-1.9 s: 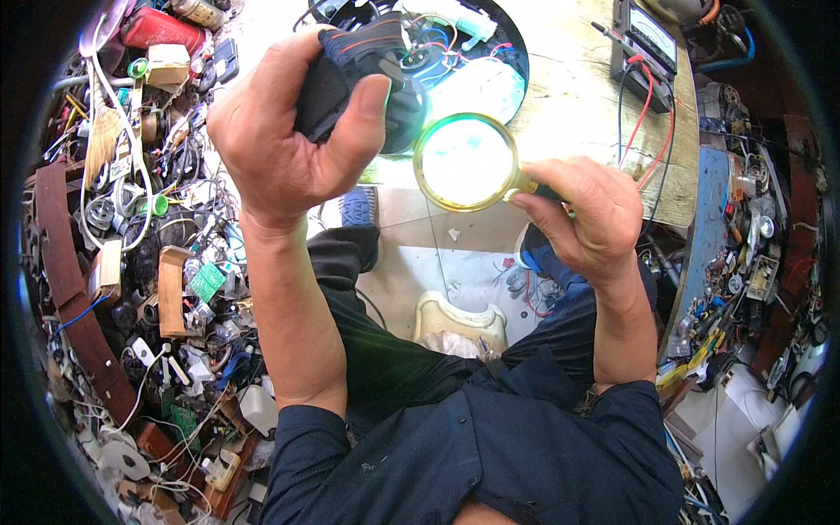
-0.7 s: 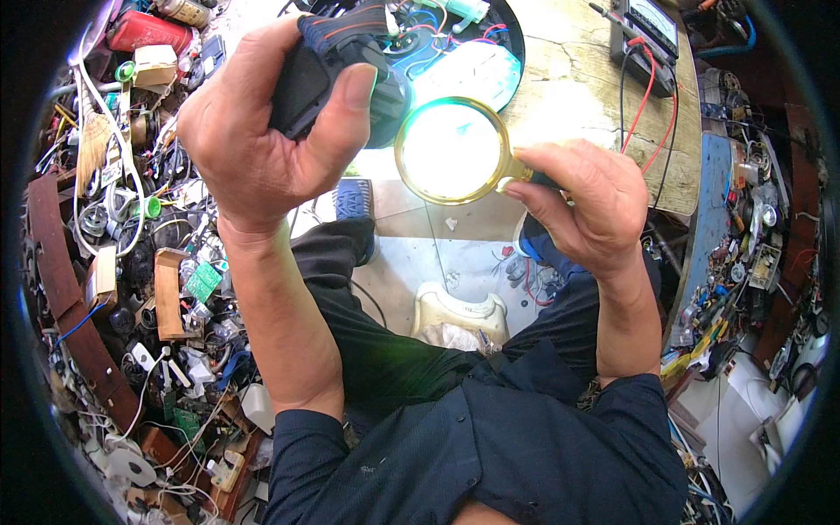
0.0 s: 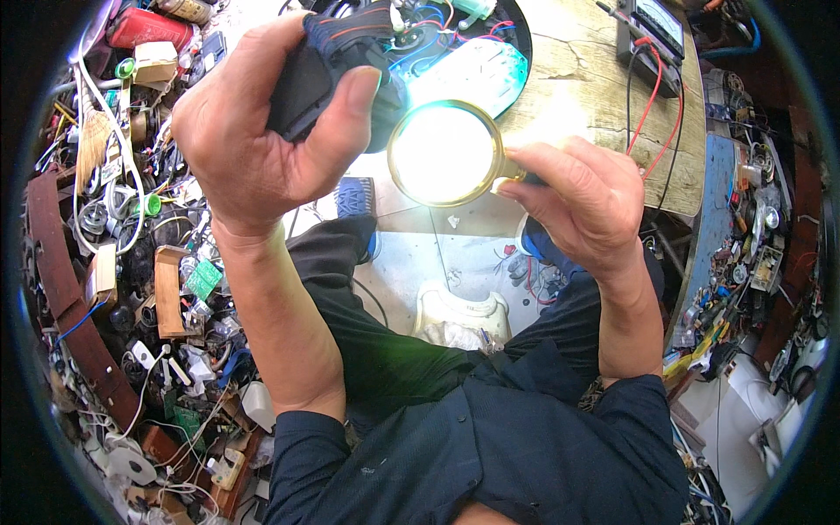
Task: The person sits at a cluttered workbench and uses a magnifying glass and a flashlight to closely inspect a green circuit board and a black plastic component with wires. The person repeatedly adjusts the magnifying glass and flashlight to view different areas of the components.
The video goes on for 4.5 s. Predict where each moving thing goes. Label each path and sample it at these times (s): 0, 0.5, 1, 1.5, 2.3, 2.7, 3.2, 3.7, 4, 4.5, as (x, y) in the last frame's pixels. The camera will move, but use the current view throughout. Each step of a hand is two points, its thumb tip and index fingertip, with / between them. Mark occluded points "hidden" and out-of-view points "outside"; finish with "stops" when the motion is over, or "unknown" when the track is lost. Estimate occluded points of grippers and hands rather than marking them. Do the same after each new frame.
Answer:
gold-rimmed magnifying glass: (446, 154) (448, 151) (447, 155) (456, 155) (479, 151) (484, 155) (442, 156) (437, 155) (435, 157) (423, 156)
black headlamp flashlight with strap: (339, 76) (333, 75) (334, 77) (341, 77) (369, 70) (371, 69) (332, 71) (314, 80) stops
left hand: (349, 67)/(317, 21) (351, 68)/(321, 21) (354, 69)/(324, 20) (354, 68)/(324, 22) (384, 62)/(353, 15) (388, 65)/(358, 19) (348, 65)/(316, 32) (337, 70)/(303, 37) (337, 72)/(304, 38) (328, 73)/(294, 36)
right hand: (505, 187)/(513, 148) (506, 187)/(523, 150) (503, 192)/(521, 156) (512, 193)/(530, 153) (526, 190)/(547, 154) (528, 193)/(552, 157) (498, 192)/(510, 153) (488, 191)/(502, 152) (488, 191)/(501, 152) (480, 188)/(493, 156)

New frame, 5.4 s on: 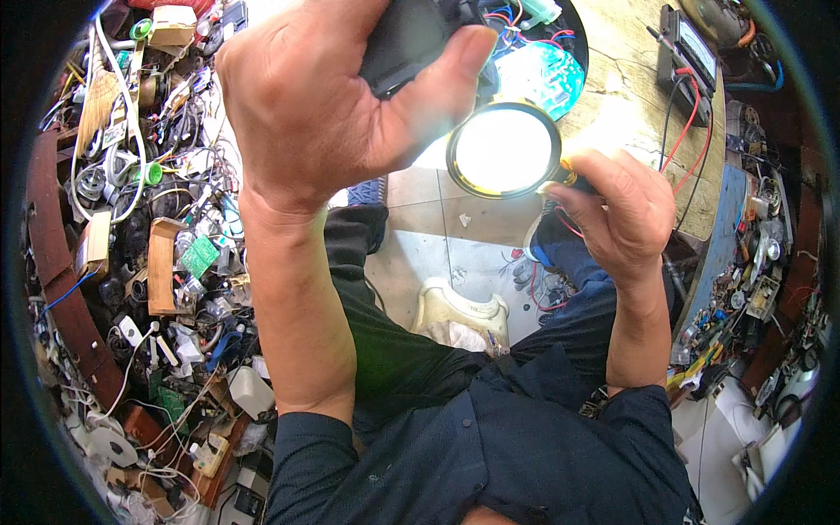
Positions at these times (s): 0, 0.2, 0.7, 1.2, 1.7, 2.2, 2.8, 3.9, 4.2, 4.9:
gold-rimmed magnifying glass: (504, 150) (503, 150) (504, 142) (504, 142) (495, 150) (503, 153) (498, 148) (499, 135) (499, 135) (481, 134)
black headlamp flashlight with strap: (423, 37) (420, 37) (400, 32) (347, 26) (294, 63) (371, 78) (394, 63) (389, 64) (384, 62) (365, 64)
left hand: (483, 41)/outside (486, 41)/outside (455, 40)/outside (367, 39)/outside (205, 55)/(231, 55) (387, 69)/(323, 43) (402, 47)/(351, 13) (403, 48)/(350, 18) (393, 50)/(343, 22) (370, 50)/(325, 21)
right hand: (546, 190)/(566, 149) (544, 190)/(564, 148) (548, 170)/(566, 146) (545, 186)/(562, 153) (534, 192)/(560, 167) (547, 197)/(573, 172) (548, 190)/(569, 161) (544, 181)/(571, 162) (542, 181)/(569, 161) (530, 175)/(555, 155)

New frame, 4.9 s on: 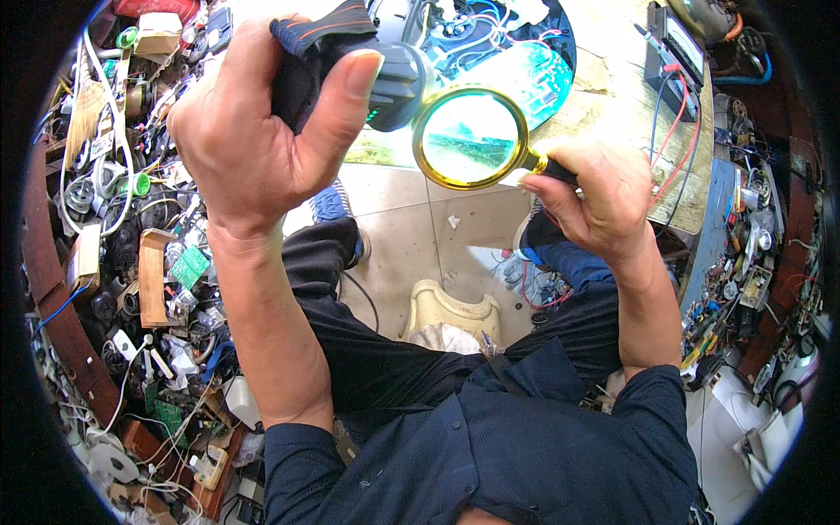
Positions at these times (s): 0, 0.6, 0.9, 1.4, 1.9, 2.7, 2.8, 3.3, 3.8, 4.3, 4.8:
gold-rimmed magnifying glass: (471, 136) (462, 134) (460, 129) (471, 120) (475, 122) (488, 126) (490, 127) (499, 132) (505, 130) (499, 122) (492, 119)
black headlamp flashlight with strap: (354, 68) (347, 65) (344, 60) (351, 49) (362, 48) (384, 44) (387, 44) (403, 42) (414, 38) (407, 34) (397, 31)
left hand: (360, 54)/(313, 25) (345, 48)/(303, 23) (346, 42)/(304, 20) (360, 32)/(314, 7) (373, 31)/(326, 5) (403, 30)/(353, 2) (407, 30)/(356, 2) (423, 27)/outside (431, 23)/outside (421, 16)/outside (408, 17)/(367, 1)
right hand: (521, 177)/(546, 156) (517, 174)/(539, 150) (517, 172)/(538, 142) (521, 166)/(542, 139) (525, 165)/(547, 138) (535, 169)/(561, 148) (538, 170)/(563, 150) (544, 174)/(572, 155) (552, 174)/(578, 155) (548, 167)/(573, 147) (545, 162)/(570, 142)

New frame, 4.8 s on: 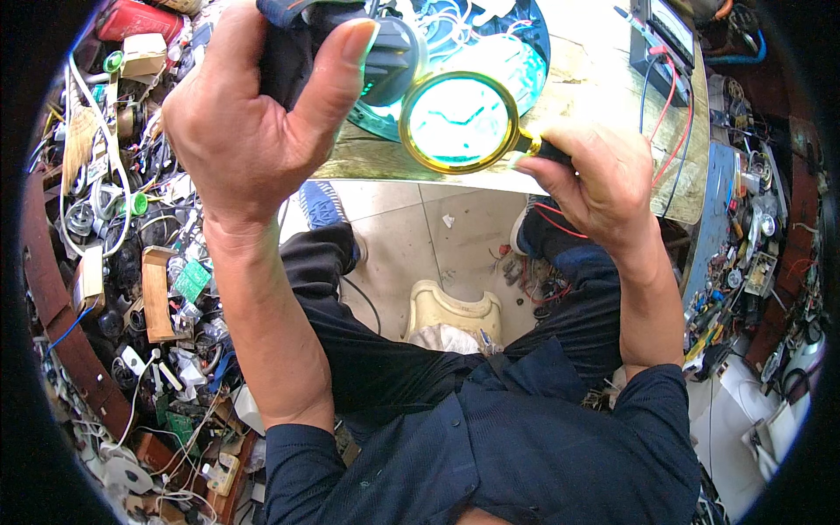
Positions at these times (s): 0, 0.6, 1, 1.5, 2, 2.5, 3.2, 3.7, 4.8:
gold-rimmed magnifying glass: (459, 122) (461, 115) (461, 110) (470, 108) (476, 112) (481, 115) (486, 124) (488, 126) (486, 137)
black headlamp flashlight with strap: (340, 47) (342, 43) (340, 39) (351, 37) (361, 36) (370, 38) (377, 41) (381, 44) (380, 50)
left hand: (345, 33)/(309, 20) (347, 27)/(306, 12) (346, 21)/(303, 13) (362, 17)/(320, 6) (370, 16)/outside (387, 13)/outside (399, 22)/(358, 5) (406, 24)/(370, 3) (413, 34)/(364, 20)
right hand: (519, 163)/(543, 140) (525, 160)/(540, 124) (524, 155)/(539, 119) (526, 156)/(547, 126) (530, 160)/(555, 131) (536, 160)/(559, 128) (537, 165)/(565, 143) (541, 169)/(568, 147) (541, 176)/(576, 163)

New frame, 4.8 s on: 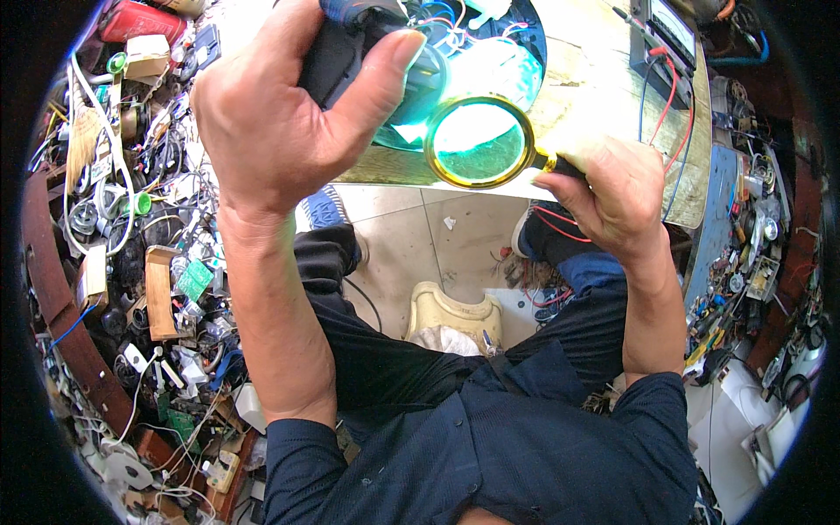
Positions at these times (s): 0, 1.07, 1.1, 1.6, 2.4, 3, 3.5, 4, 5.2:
gold-rimmed magnifying glass: (480, 142) (488, 142) (489, 142) (494, 128) (482, 131) (490, 127) stops
black headlamp flashlight with strap: (370, 58) (379, 52) (380, 52) (385, 34) (373, 46) (382, 35) (383, 32) (374, 29) (383, 27)
left hand: (402, 42)/(354, 28) (419, 38)/(364, 39) (419, 37)/(364, 38) (427, 21)/(370, 20) (400, 33)/(357, 23) (412, 19)/(367, 10) (415, 20)/(363, 16) (405, 20)/(357, 9) (415, 17)/(362, 4)
right hand: (536, 181)/(571, 168) (548, 181)/(570, 155) (550, 180)/(568, 151) (547, 171)/(578, 157) (539, 170)/(573, 158) (542, 168)/(572, 150) (544, 168)/(571, 147) stops

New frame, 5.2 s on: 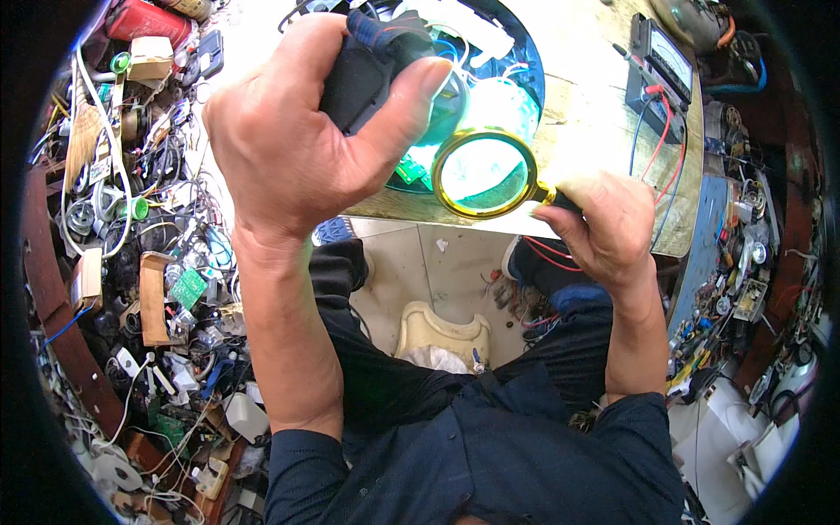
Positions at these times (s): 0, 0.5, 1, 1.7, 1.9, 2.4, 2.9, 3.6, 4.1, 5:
gold-rimmed magnifying glass: (486, 172) (490, 171) (491, 175) (493, 175) (494, 175) (498, 177) (506, 178) (514, 171) (512, 169) (504, 171)
black headlamp flashlight with strap: (391, 75) (400, 74) (401, 75) (407, 76) (409, 76) (412, 77) (423, 80) (432, 77) (428, 75) (420, 76)
left hand: (423, 68)/(371, 48) (442, 68)/(397, 40) (438, 71)/(400, 36) (447, 72)/(407, 33) (446, 70)/(408, 35) (448, 71)/(397, 51) (462, 77)/(409, 57) (469, 72)/(417, 45) (467, 73)/(411, 44) (464, 75)/(399, 53)
right hand: (533, 211)/(559, 188) (538, 211)/(561, 188) (539, 214)/(563, 189) (541, 213)/(565, 191) (542, 214)/(565, 189) (544, 216)/(569, 191) (551, 216)/(575, 192) (560, 214)/(584, 187) (554, 209)/(579, 188) (550, 212)/(573, 186)

